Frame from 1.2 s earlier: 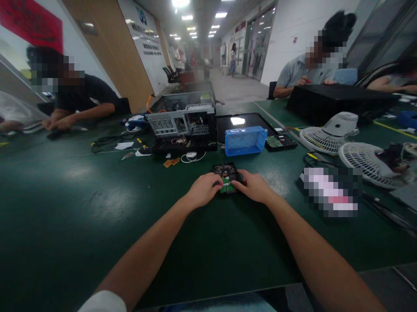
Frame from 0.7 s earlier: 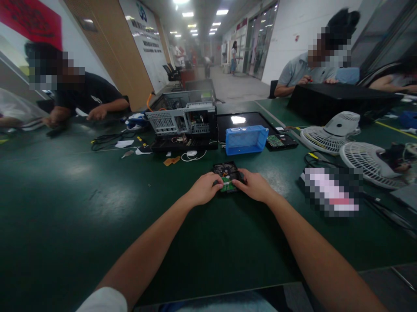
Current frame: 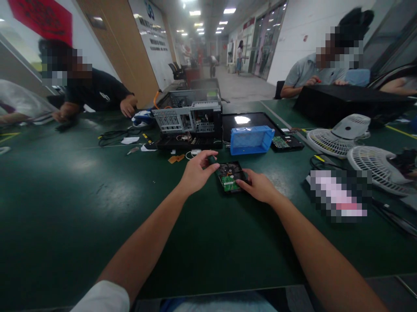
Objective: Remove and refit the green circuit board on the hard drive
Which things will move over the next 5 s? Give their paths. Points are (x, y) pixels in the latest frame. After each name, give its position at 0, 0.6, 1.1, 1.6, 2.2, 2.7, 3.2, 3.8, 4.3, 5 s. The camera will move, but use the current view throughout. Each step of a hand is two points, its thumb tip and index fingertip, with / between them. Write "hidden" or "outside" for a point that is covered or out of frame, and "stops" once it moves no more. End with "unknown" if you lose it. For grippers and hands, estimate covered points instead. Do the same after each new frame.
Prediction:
green-handled screwdriver: (214, 162) (215, 162) (218, 166) stops
left hand: (218, 166)/(218, 154) (218, 165)/(219, 153) (222, 166)/(225, 155) (222, 165)/(225, 159) (227, 169)/(222, 165) (226, 168)/(227, 161) (228, 169)/(223, 163) (221, 165)/(227, 161) (229, 169)/(222, 165) (221, 164)/(223, 159)

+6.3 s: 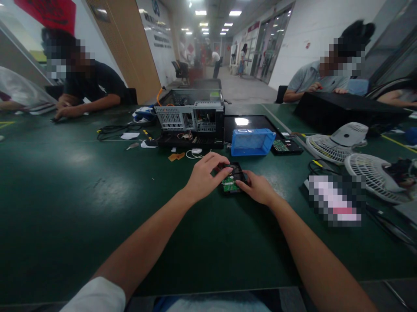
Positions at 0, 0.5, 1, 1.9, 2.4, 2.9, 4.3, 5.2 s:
left hand: (229, 169)/(230, 164) (230, 170)/(232, 163) (226, 166)/(232, 165) (234, 174)/(226, 167) (230, 169)/(230, 162) (222, 164)/(233, 160) (225, 178)/(227, 172) (223, 170)/(225, 162)

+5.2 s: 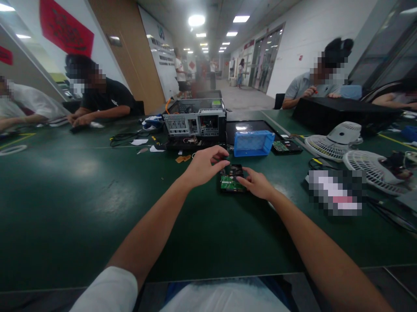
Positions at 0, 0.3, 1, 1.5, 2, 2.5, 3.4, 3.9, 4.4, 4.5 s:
green-handled screwdriver: (225, 163) (236, 167) (244, 163) (246, 163) stops
left hand: (228, 162)/(229, 156) (236, 165)/(235, 157) (162, 175)/(160, 174) (162, 180)/(162, 176) (165, 179)/(166, 177) (193, 171)/(196, 169) (228, 184)/(233, 183) (225, 178)/(227, 179) (230, 184)/(229, 185) (230, 183)/(229, 184)
right hand: (239, 176)/(241, 167) (237, 176)/(234, 174) (241, 168)/(240, 165) (243, 168)/(241, 166) (244, 168)/(242, 166) stops

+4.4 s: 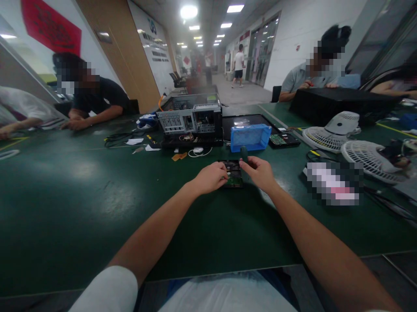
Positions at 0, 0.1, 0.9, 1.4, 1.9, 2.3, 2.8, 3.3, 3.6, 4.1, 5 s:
left hand: (226, 180)/(226, 181) (226, 179)/(226, 180) (224, 177)/(225, 177) (225, 179)/(227, 179) (224, 180)/(228, 180) (225, 180)/(227, 182) (226, 180)/(226, 182) (225, 177)/(224, 177) (226, 195)/(226, 171) (222, 187)/(222, 177) (223, 183)/(229, 171)
right hand: (241, 163)/(241, 163) (241, 163)/(241, 163) (241, 163)/(240, 163) (241, 163)/(240, 162) (242, 163)/(241, 162) (242, 163)/(241, 162) (241, 163)/(241, 163) (242, 163)/(241, 164) (243, 162)/(241, 160) (243, 161)/(243, 157) (245, 158)/(247, 157)

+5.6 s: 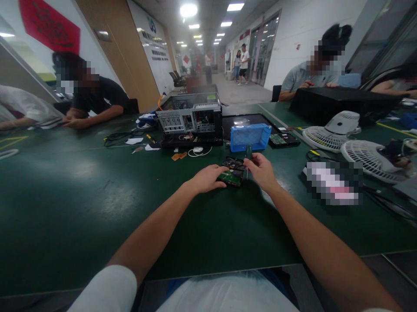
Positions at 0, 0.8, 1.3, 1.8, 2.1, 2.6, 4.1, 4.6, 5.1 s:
black hard drive with green circuit board: (232, 172) (233, 173) (238, 174) (241, 179) (242, 184) (239, 183) (238, 178) stops
left hand: (226, 185)/(230, 169) (230, 187)/(229, 162) (243, 190)/(228, 166) (235, 195)/(235, 168) (233, 198)/(233, 167) (236, 203)/(232, 183) (230, 191)/(231, 178) stops
right hand: (245, 160)/(247, 158) (241, 161)/(252, 143) (243, 160)/(257, 141) (245, 159)/(256, 144) (244, 159)/(253, 146) (240, 162)/(249, 149) (240, 162)/(241, 152) (238, 163)/(239, 150) (241, 162)/(243, 152)

